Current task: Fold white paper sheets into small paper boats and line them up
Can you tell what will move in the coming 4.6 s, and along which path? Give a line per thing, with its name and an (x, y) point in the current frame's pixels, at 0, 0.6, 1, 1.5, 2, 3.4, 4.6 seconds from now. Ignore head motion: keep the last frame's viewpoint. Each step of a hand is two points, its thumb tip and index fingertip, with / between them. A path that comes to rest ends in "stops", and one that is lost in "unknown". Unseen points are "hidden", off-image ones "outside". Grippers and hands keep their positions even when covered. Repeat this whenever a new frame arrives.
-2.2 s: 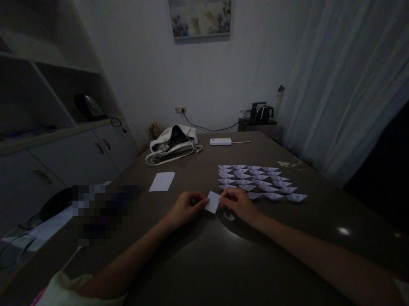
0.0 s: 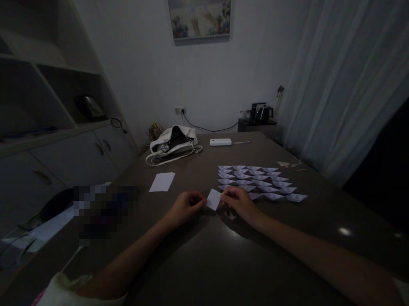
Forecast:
left hand: (207, 200)/(206, 206) (208, 199)/(206, 206) (207, 198)/(205, 205) (208, 198)/(206, 209) (208, 199)/(205, 210) (215, 206)/(215, 206) (207, 197)/(207, 197)
right hand: (220, 196)/(223, 202) (220, 194)/(223, 201) (220, 195)/(223, 201) (219, 196)/(222, 202) (219, 197)/(222, 203) (216, 200)/(216, 204) (218, 200)/(216, 194)

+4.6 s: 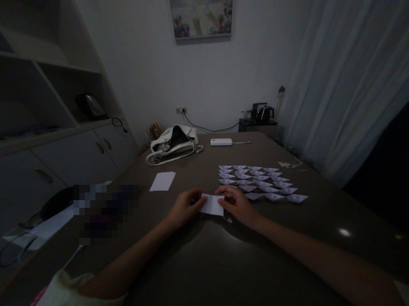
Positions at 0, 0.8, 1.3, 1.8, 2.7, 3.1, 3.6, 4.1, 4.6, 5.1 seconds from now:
folded white paper: (212, 205) (211, 213) (210, 214) (210, 214) (212, 210) stops
left hand: (207, 197)/(207, 197) (206, 205)/(202, 205) (207, 209)/(204, 208) (208, 210)/(209, 209) stops
right hand: (218, 200)/(216, 195) (220, 210)/(213, 208) (219, 209)/(213, 207) (219, 208)/(212, 206) (218, 204)/(212, 202) stops

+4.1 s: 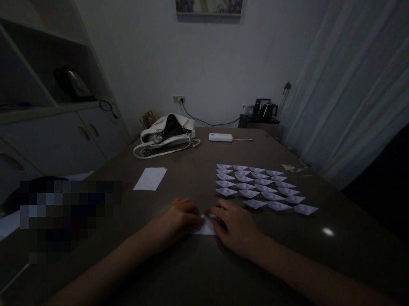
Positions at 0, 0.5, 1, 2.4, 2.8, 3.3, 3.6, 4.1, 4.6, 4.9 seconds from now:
left hand: (200, 225)/(205, 226) (199, 224)/(205, 226) (199, 224)/(204, 227) (202, 217)/(201, 216) (203, 216)/(201, 216) (203, 217)/(201, 217) (201, 219)/(199, 219) (194, 228)/(190, 221) (199, 214)/(191, 217) (200, 215)/(193, 215)

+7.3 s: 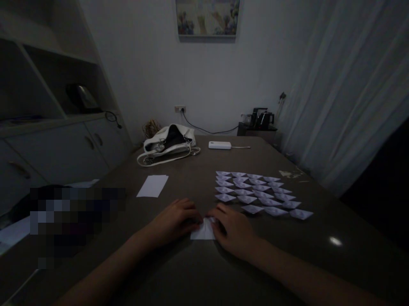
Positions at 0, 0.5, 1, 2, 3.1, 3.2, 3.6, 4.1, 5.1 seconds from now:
left hand: (199, 225)/(201, 224) (198, 225)/(201, 225) (198, 224)/(201, 226) (202, 232)/(203, 230) (200, 231)/(204, 230) (200, 231)/(204, 230) (199, 232)/(204, 232) stops
right hand: (214, 224)/(207, 218) (213, 219)/(218, 217) (215, 220)/(217, 220) (214, 225)/(212, 225) (214, 231)/(210, 228) (212, 233)/(209, 228) (209, 231)/(208, 227) stops

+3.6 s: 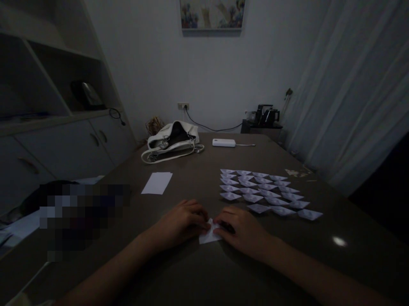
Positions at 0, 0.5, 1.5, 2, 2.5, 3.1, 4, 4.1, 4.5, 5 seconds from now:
right hand: (216, 230)/(215, 226) (215, 230)/(212, 228) (216, 231)/(214, 227) (222, 221)/(215, 215) (222, 222)/(216, 223) (222, 221)/(218, 223) (223, 221)/(219, 223) (223, 221)/(218, 223) stops

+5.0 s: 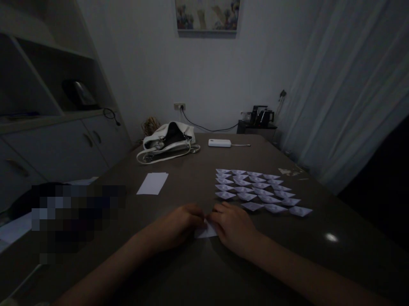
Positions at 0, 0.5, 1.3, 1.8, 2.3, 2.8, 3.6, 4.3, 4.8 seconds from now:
left hand: (195, 225)/(208, 235) (200, 223)/(207, 231) (204, 216)/(203, 215) (205, 217)/(201, 219) (197, 226)/(198, 227) (202, 230)/(207, 227) (204, 234)/(206, 233) stops

